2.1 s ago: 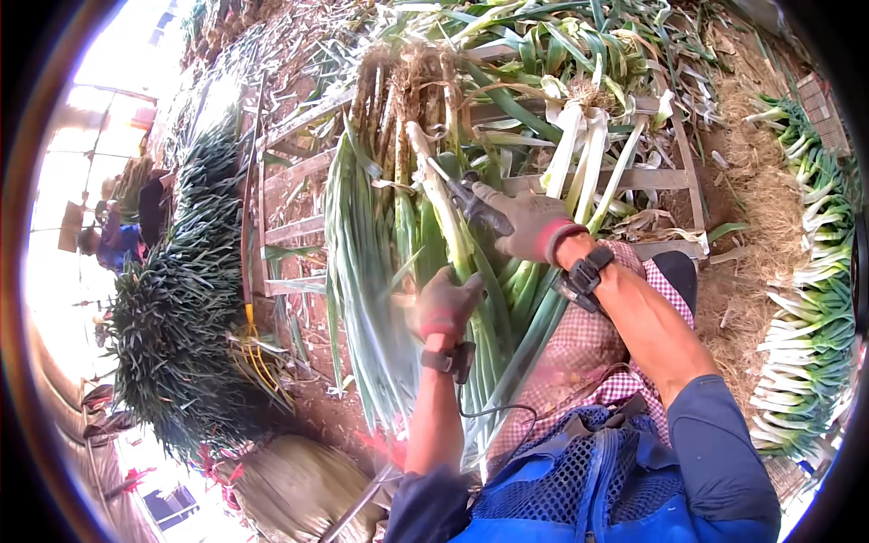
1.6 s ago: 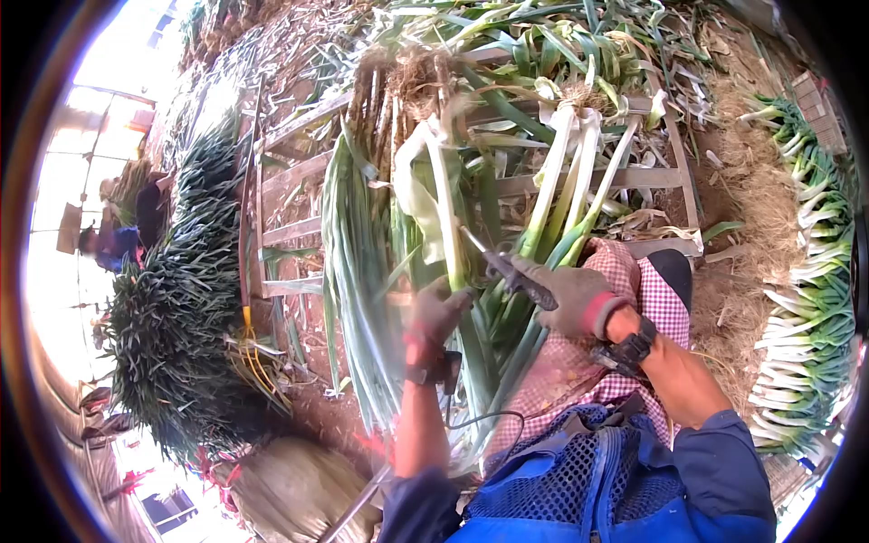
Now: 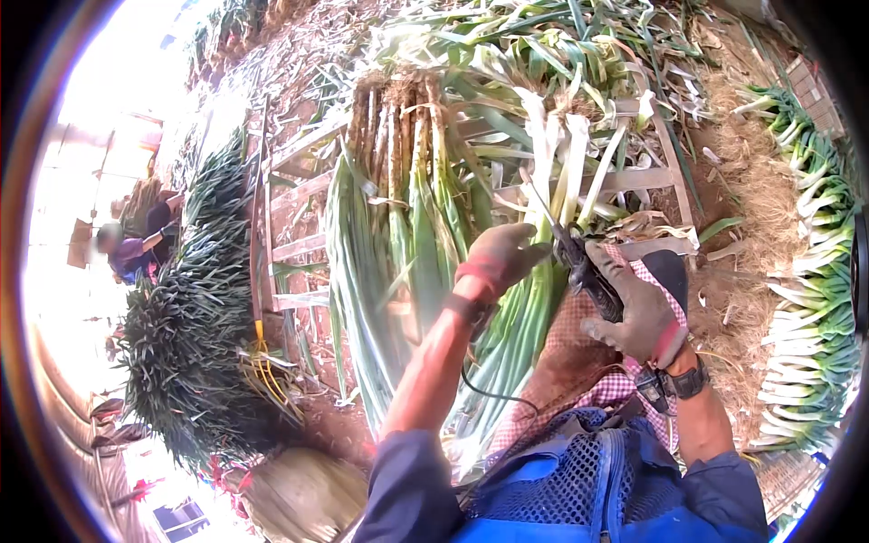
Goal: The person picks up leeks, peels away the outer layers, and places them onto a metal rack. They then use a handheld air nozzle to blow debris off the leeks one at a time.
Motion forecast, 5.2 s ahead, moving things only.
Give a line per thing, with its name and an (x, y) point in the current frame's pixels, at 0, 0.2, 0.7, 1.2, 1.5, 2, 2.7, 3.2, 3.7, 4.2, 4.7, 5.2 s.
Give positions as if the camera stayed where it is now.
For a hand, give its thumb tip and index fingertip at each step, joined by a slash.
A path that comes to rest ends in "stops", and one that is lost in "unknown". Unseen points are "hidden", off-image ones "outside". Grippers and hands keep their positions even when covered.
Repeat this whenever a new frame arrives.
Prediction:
black air blow gun with metal nozzle: (576, 258) (559, 275) (500, 283) (461, 249) (453, 223) (444, 216) (517, 335) (481, 242) (532, 249) (570, 246) (520, 265) (495, 241)
leek: (539, 233) (522, 240) (522, 240) (522, 240) hidden hidden hidden hidden hidden hidden hidden hidden
leek: (401, 228) (395, 218) (420, 225) (418, 229) (434, 247) (450, 285) (450, 272) (450, 286) (472, 283) (536, 217) (525, 217) (525, 217)
left hand: (518, 232)/(513, 222) (415, 209)/(403, 205) (426, 232)/(411, 232) (434, 229)/(407, 230) (446, 260)/(430, 259) (464, 298)/(456, 296) (468, 274)/(441, 282) (470, 292)/(447, 293) (489, 283)/(471, 284) (533, 217)/(519, 199) (443, 215)/(417, 214) (444, 210)/(432, 208)
right hand: (594, 320)/(598, 238) (573, 330)/(571, 255) (527, 331)/(511, 261) (485, 289)/(470, 230) (474, 260)/(464, 202) (472, 252)/(461, 197) (547, 379)/(524, 308) (503, 283)/(491, 219) (549, 307)/(542, 231) (584, 298)/(587, 224) (544, 309)/(536, 239) (519, 277)/(507, 214)

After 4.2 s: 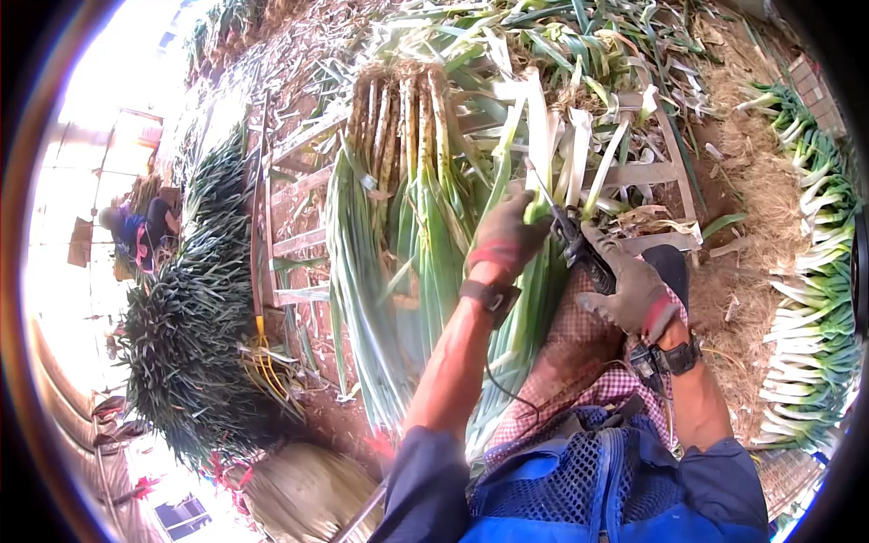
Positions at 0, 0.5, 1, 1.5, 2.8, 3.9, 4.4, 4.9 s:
black air blow gun with metal nozzle: (573, 240) (523, 259) (497, 235) (489, 218) (456, 128) (506, 278) (486, 167) (518, 199)
leek: (444, 197) (444, 197) (447, 196) (445, 211) (442, 205) (450, 230) (458, 228) (487, 244)
left hand: (535, 210)/(521, 192) (445, 209)/(418, 208) (446, 203)/(433, 201) (448, 234)/(447, 227) (460, 211)/(433, 209) (451, 238)/(443, 228) (459, 240)/(453, 230) (487, 270)/(480, 264)
right hand: (587, 293)/(590, 217) (547, 304)/(539, 233) (521, 271)/(509, 208) (511, 254)/(500, 193) (478, 156)/(466, 115) (529, 314)/(513, 247) (502, 216)/(496, 156) (531, 242)/(530, 179)

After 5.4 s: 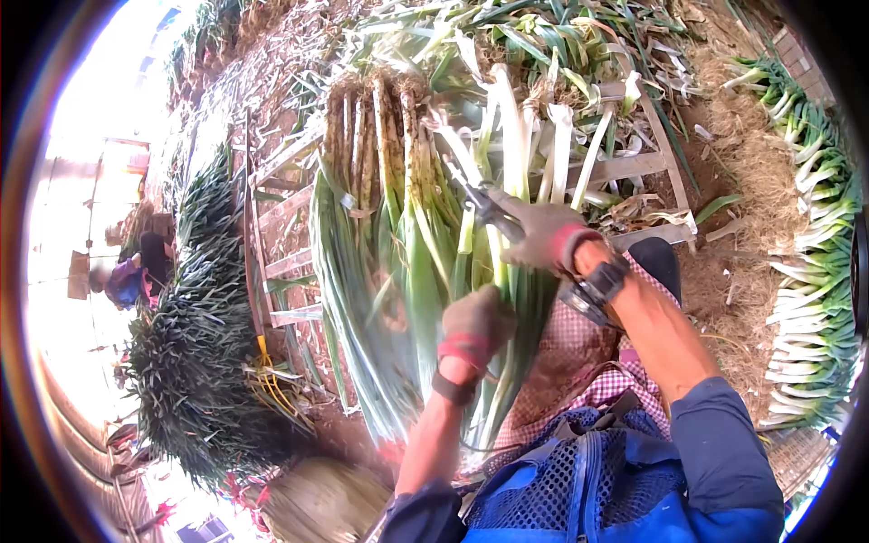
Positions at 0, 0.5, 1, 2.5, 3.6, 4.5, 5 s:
black air blow gun with metal nozzle: (486, 209) (501, 265) (464, 267) (484, 231) (469, 153) (547, 263) (525, 238)
leek: (500, 274) (460, 246) (460, 246) (460, 246) hidden hidden hidden
leek: (420, 217) (412, 228) (421, 225) (440, 221) (454, 225) (435, 220) (511, 246)
left hand: (504, 299)/(494, 297) (419, 230)/(409, 232) (426, 234)/(418, 235) (458, 226)/(443, 240) (482, 233)/(454, 229) (461, 223)/(456, 238) (526, 257)/(512, 246)
right hand: (511, 253)/(500, 186) (521, 309)/(510, 234) (482, 305)/(475, 241) (500, 272)/(493, 204) (484, 189)/(479, 135) (570, 303)/(550, 230) (549, 279)/(535, 205)

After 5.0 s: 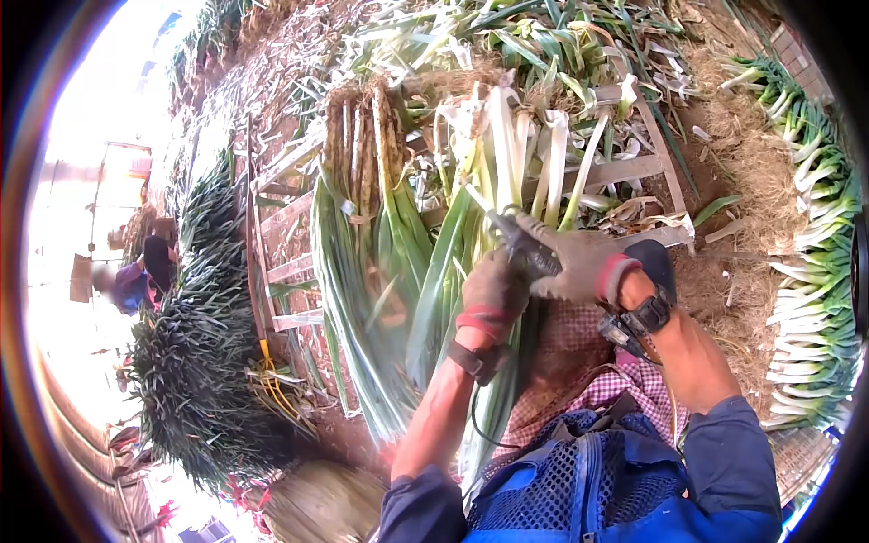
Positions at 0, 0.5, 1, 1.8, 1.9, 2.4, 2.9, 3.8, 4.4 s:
black air blow gun with metal nozzle: (520, 243) (522, 238) (501, 273) (458, 283) (457, 269) (466, 180) (483, 277) (460, 199) (477, 207)
leek: (508, 251) (478, 240) stops
leek: hidden (457, 240) (448, 239) (453, 256) (450, 257) (450, 247) (445, 254) (445, 273) (457, 284)
long peeled leek leaves: hidden (430, 208) (358, 196) stops
left hand: (522, 262)/(509, 251) (421, 220)/(420, 225) (458, 240)/(451, 242) (472, 261)/(467, 254) (467, 260)/(465, 254) (459, 251)/(438, 245) (454, 263)/(434, 264) (456, 279)/(438, 283) (470, 292)/(458, 295)
right hand: (544, 283)/(530, 211) (539, 277)/(525, 210) (529, 316)/(514, 244) (478, 316)/(479, 249) (477, 316)/(477, 251) (477, 220)/(484, 160) (499, 329)/(494, 248) (476, 233)/(474, 175) (492, 245)/(491, 181)

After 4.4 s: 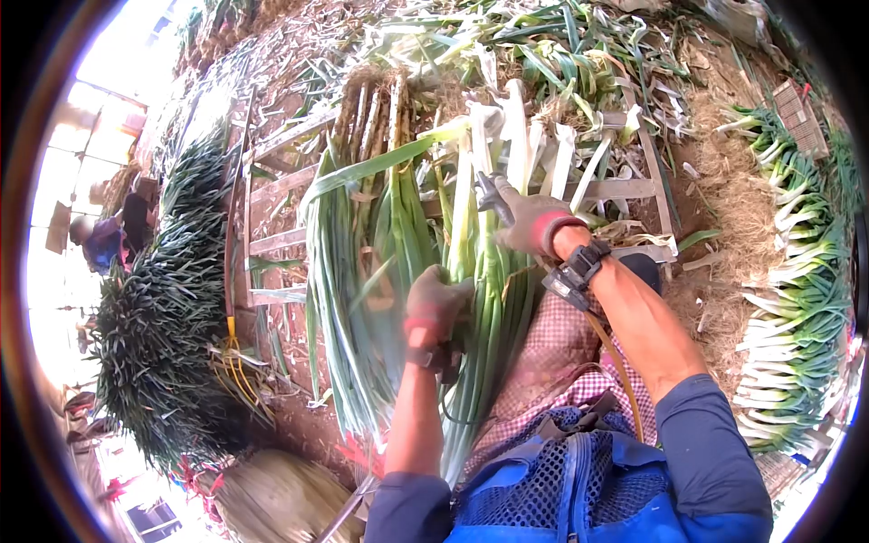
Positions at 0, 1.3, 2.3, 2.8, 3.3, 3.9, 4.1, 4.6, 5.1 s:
black air blow gun with metal nozzle: (490, 197) (490, 208) (543, 285) (553, 276) (532, 273) (549, 276) stops
leek: (459, 269) (451, 283) (517, 285) (519, 251) stops
long peeled leek leaves: (380, 162) (380, 162) (380, 162) (380, 162) (380, 162) (424, 49) (456, 11) hidden hidden
peeled leek leaves: hidden hidden hidden hidden hidden hidden (472, 189) (442, 215) (480, 65)
left hand: (469, 279)/(455, 281) (463, 292)/(454, 286) (524, 308)/(508, 304) (486, 218)/(446, 200) (479, 221)/(474, 216) (419, 37)/(423, 27) outside (451, 238)/(451, 236) (427, 56)/(441, 63)
right hand: (500, 234)/(505, 176) (496, 249)/(504, 188) (552, 329)/(550, 253) (562, 318)/(559, 247) (548, 315)/(539, 243) (562, 313)/(556, 250) stops

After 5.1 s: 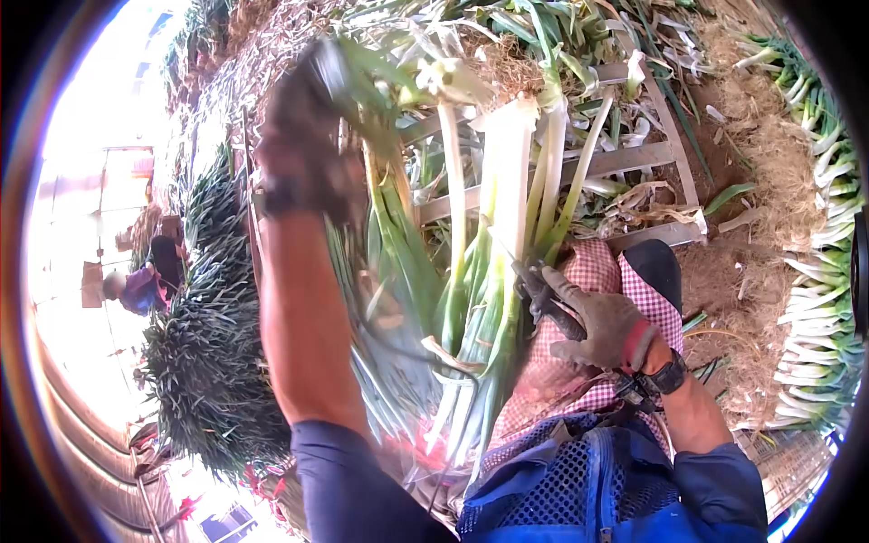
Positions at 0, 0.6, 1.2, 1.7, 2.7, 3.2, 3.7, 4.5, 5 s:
black air blow gun with metal nozzle: (543, 297) (444, 253) (375, 150) (403, 204) (386, 170) (426, 225) (419, 181) (465, 173) (426, 232)
leek: (384, 224) (387, 232) (381, 214) (390, 218) (384, 225) (412, 256) (426, 270) (506, 276) (495, 243)
left hand: (325, 89)/(353, 83) (386, 235)/(377, 231) (388, 216)/(370, 214) (397, 221)/(376, 219) (401, 230)/(381, 233) (432, 274)/(417, 266) (445, 280)/(433, 269) (500, 305)/(499, 289) (408, 259)/(402, 247)
right hand: (558, 344)/(550, 261) (469, 313)/(458, 240) (391, 178)/(383, 125) (419, 238)/(406, 176) (405, 203)/(396, 148) (445, 261)/(433, 194) (445, 221)/(433, 172) (463, 229)/(469, 145) (446, 281)/(431, 211)

